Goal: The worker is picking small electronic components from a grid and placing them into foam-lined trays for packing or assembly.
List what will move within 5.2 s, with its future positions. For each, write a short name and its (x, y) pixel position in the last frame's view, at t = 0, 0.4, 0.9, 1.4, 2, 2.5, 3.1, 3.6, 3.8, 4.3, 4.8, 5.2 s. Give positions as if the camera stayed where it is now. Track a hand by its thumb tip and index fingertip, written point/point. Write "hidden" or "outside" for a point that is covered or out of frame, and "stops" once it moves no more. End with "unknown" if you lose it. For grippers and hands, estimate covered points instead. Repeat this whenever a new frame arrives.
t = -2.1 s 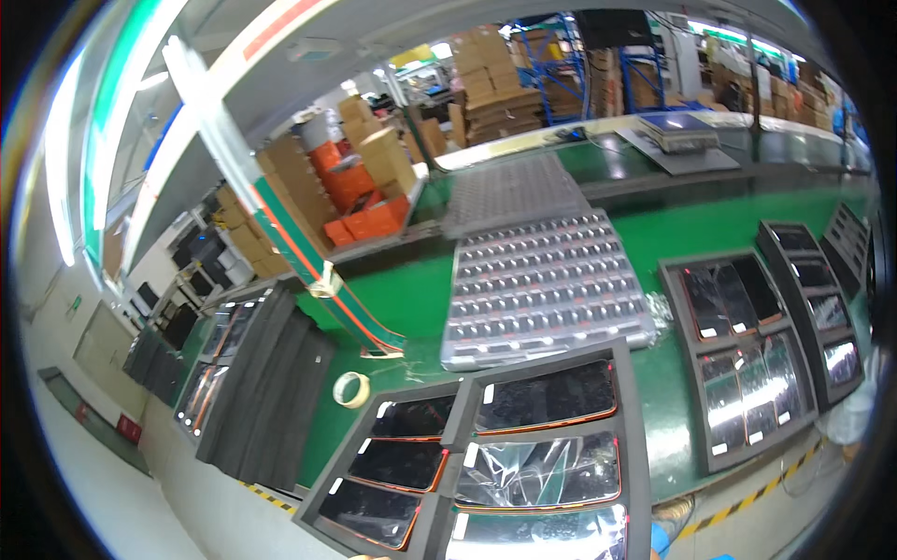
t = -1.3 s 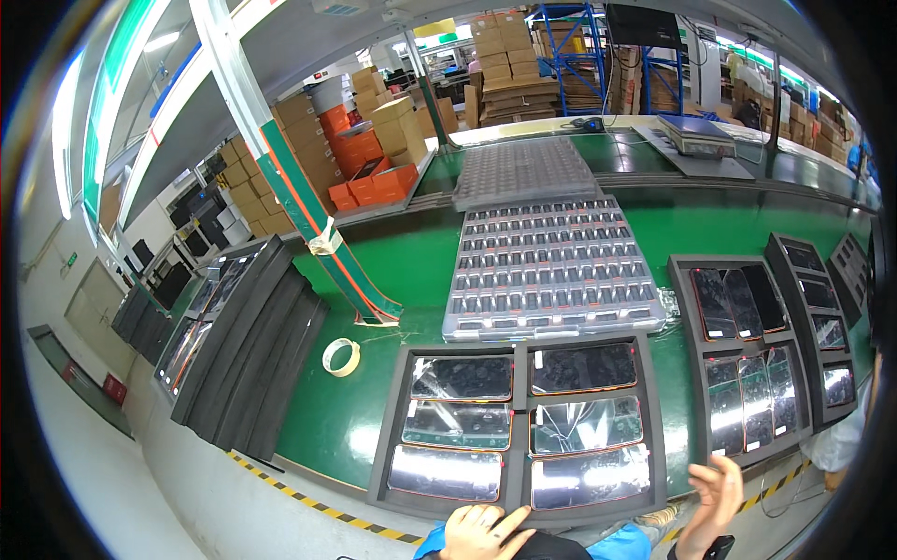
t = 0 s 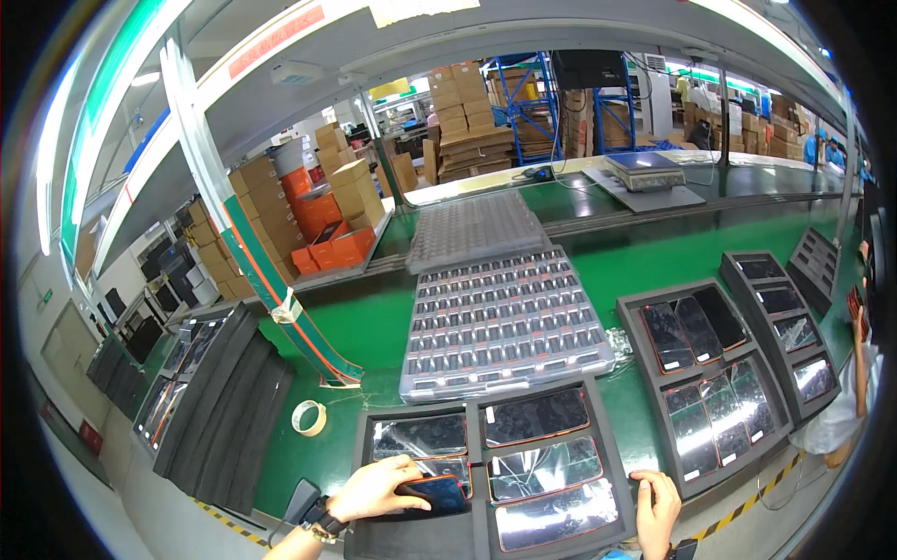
set of three orange-edged phones: (428, 491) (425, 491) (426, 489) hidden hidden hidden (414, 420) (423, 444) (418, 455) (424, 461) (422, 469) (440, 463)
left hand: (429, 509)/(415, 484) (433, 506)/(423, 481) (444, 503)/(436, 460) (435, 517)/(437, 469) (402, 544)/(398, 511) (384, 473)/(379, 443) (405, 456)/(407, 413) (419, 471)/(415, 428) (419, 477)/(414, 433) (421, 484)/(414, 443) (418, 486)/(407, 460) (427, 487)/(430, 447)
right hand: (646, 482)/(640, 474) (642, 485)/(634, 478) (574, 518)/(574, 502) (563, 509)/(565, 501) (560, 513)/(562, 505) (552, 519)/(554, 507) (551, 529)/(554, 516) (559, 527)/(558, 514) (565, 532)/(560, 516) (569, 526)/(564, 510) (573, 521)/(571, 508) (556, 406)/(554, 401)

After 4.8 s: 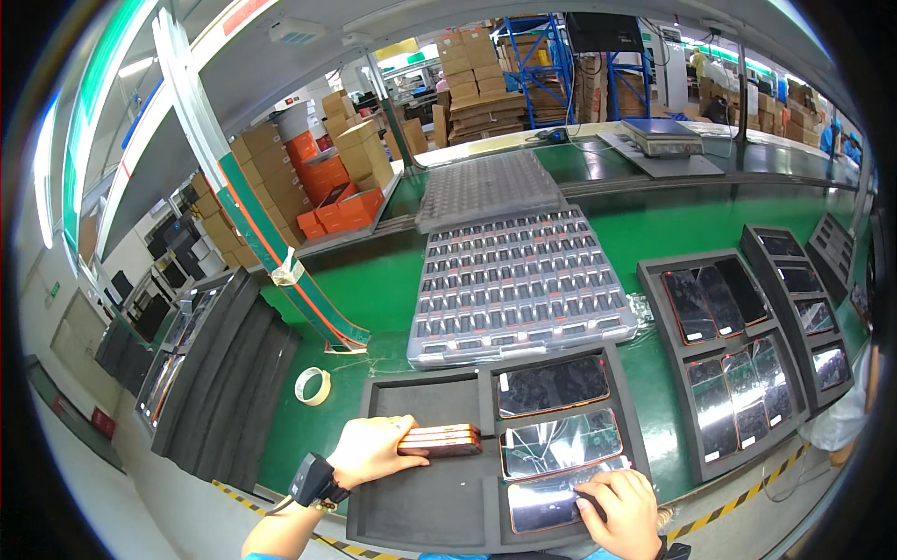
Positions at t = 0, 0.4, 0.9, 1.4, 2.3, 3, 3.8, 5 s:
set of three orange-edged phones: (430, 441) (448, 435) (457, 437) (459, 437) (458, 434) (458, 435) (427, 431) (440, 443)
small electronic components: hidden hidden (521, 282) (516, 276) (497, 281) (478, 329) (438, 425) (447, 431)
left hand: (426, 460)/(415, 431) (435, 460)/(440, 417) (438, 463)/(451, 418) (439, 459)/(453, 420) (438, 460)/(451, 419) (452, 461)/(450, 421) (446, 434)/(447, 418) (436, 446)/(444, 428)
right hand: (589, 502)/(588, 488) (579, 375)/(577, 370) (516, 277)/(538, 272) (509, 272)/(520, 270) (495, 276)/(508, 278) (488, 270)/(501, 265) (441, 433)/(433, 416) (463, 429)/(466, 419)

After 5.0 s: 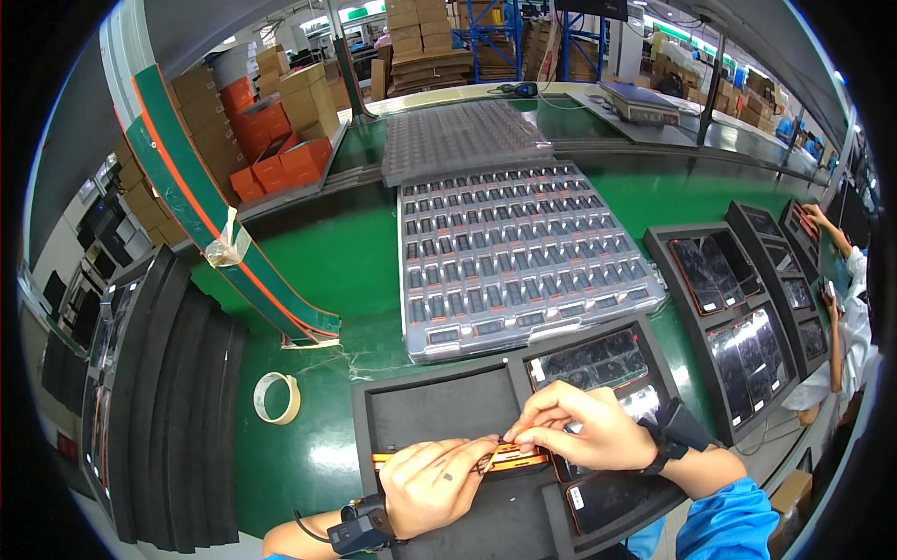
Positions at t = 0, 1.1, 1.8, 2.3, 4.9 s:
left hand: (475, 462)/(488, 441) (479, 454)/(487, 445) (484, 454)/(490, 442) (479, 445)/(483, 440) (493, 453)/(489, 437)
right hand: (524, 442)/(523, 428) (515, 484)/(515, 458) (518, 453)/(506, 449) (529, 454)/(525, 438) (537, 477)/(532, 464)

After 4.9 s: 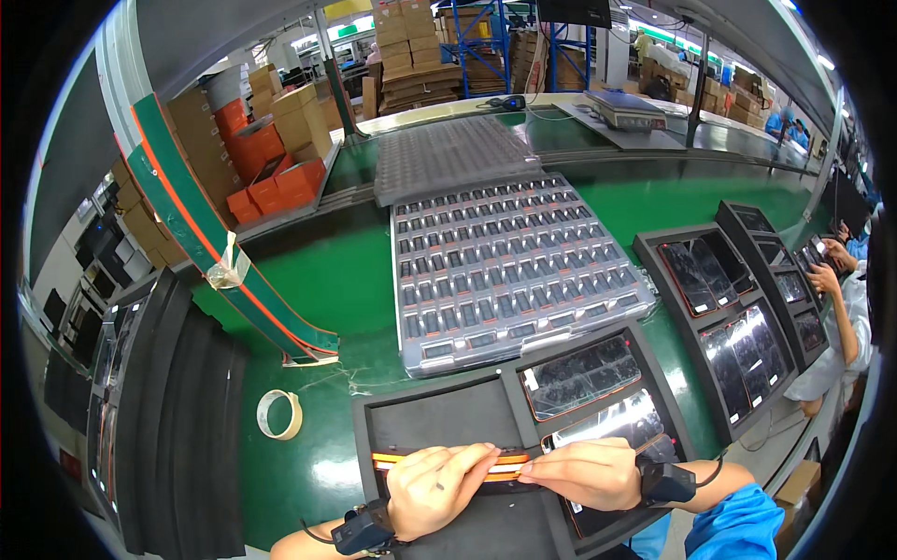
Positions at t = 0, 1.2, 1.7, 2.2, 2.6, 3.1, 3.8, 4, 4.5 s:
set of three orange-edged phones: (484, 468) hidden hidden (540, 464) (468, 423) (474, 413) (495, 473) (487, 470) (506, 494)
left hand: (491, 460)/(485, 444) (497, 490)/(485, 445) (407, 491)/(396, 444) (474, 492)/(469, 429) (427, 457)/(403, 390) (436, 447)/(411, 381) (447, 517)/(429, 449) (445, 514)/(417, 444) (452, 527)/(425, 469)
right hand: (534, 481)/(528, 468) (493, 494)/(484, 447) (474, 488)/(468, 441) (502, 460)/(496, 425) (565, 358)/(549, 351) (555, 359)/(542, 353) (560, 364)/(546, 359) (557, 366)/(543, 362) (564, 364)/(551, 362)

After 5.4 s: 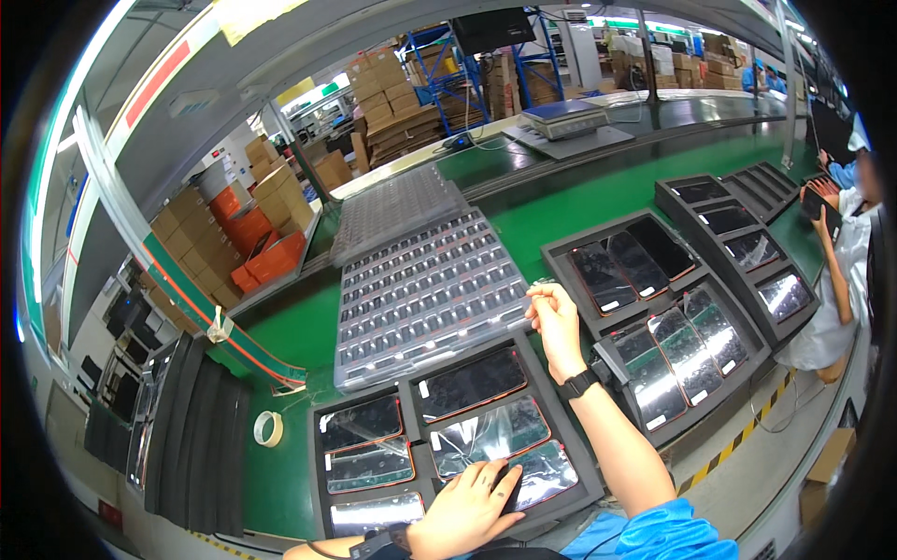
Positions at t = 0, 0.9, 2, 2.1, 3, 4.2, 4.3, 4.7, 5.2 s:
set of three orange-edged phones: (489, 437) (531, 483) (499, 441) (503, 442) (483, 389) (490, 421) (491, 420) (491, 417) (479, 399)
left hand: (524, 517)/(520, 471) (529, 511)/(514, 470) (505, 459)/(476, 412) (509, 463)/(475, 416) (485, 409)/(477, 371) (485, 447)/(484, 409) (484, 436)/(475, 389) (482, 430)/(464, 362) (482, 428)/(461, 376)

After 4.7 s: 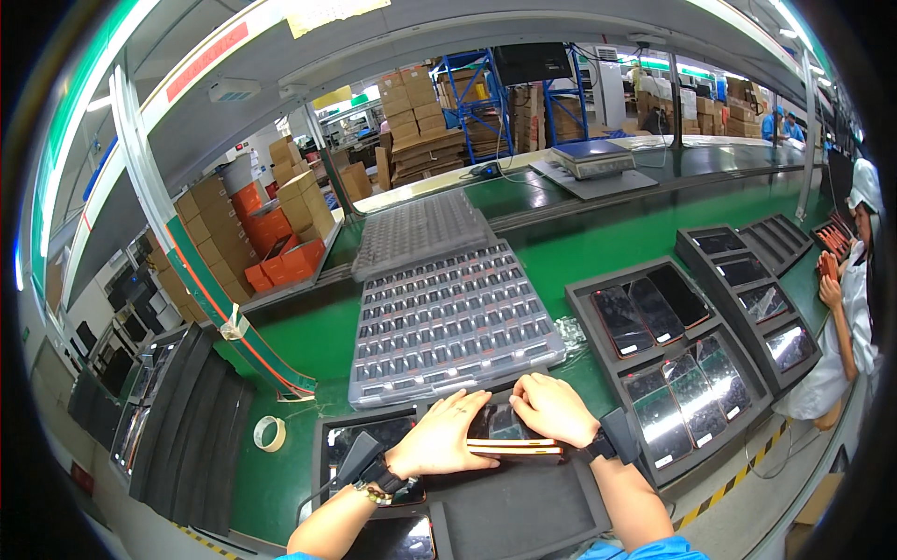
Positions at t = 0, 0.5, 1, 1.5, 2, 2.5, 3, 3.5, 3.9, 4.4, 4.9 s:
set of three orange-edged phones: (507, 449) (505, 431) (501, 445) (520, 456) (502, 468) hidden hidden hidden (503, 449) (477, 459) (488, 465)
small electronic components: hidden hidden hidden hidden (421, 324) (409, 328) (397, 329) (395, 334) (410, 354) (464, 442) (466, 456)
left hand: (494, 461)/(483, 393) (495, 458)/(478, 407) (487, 470)/(479, 432) (501, 482)/(494, 447) (500, 485)/(494, 464) (502, 477)/(504, 460) (486, 483)/(487, 457) (504, 481)/(502, 456) (493, 462)/(488, 432) (481, 460)/(480, 434) (481, 469)/(484, 454)
right hand: (511, 399)/(520, 398) (511, 384)/(523, 408) (515, 384)/(503, 420) (440, 307)/(451, 308) (417, 322)/(437, 323) (405, 324)/(422, 318) (392, 326)/(408, 321) (393, 329)/(406, 324) (402, 350)/(425, 361) (470, 447)/(466, 435) (472, 464)/(467, 450)

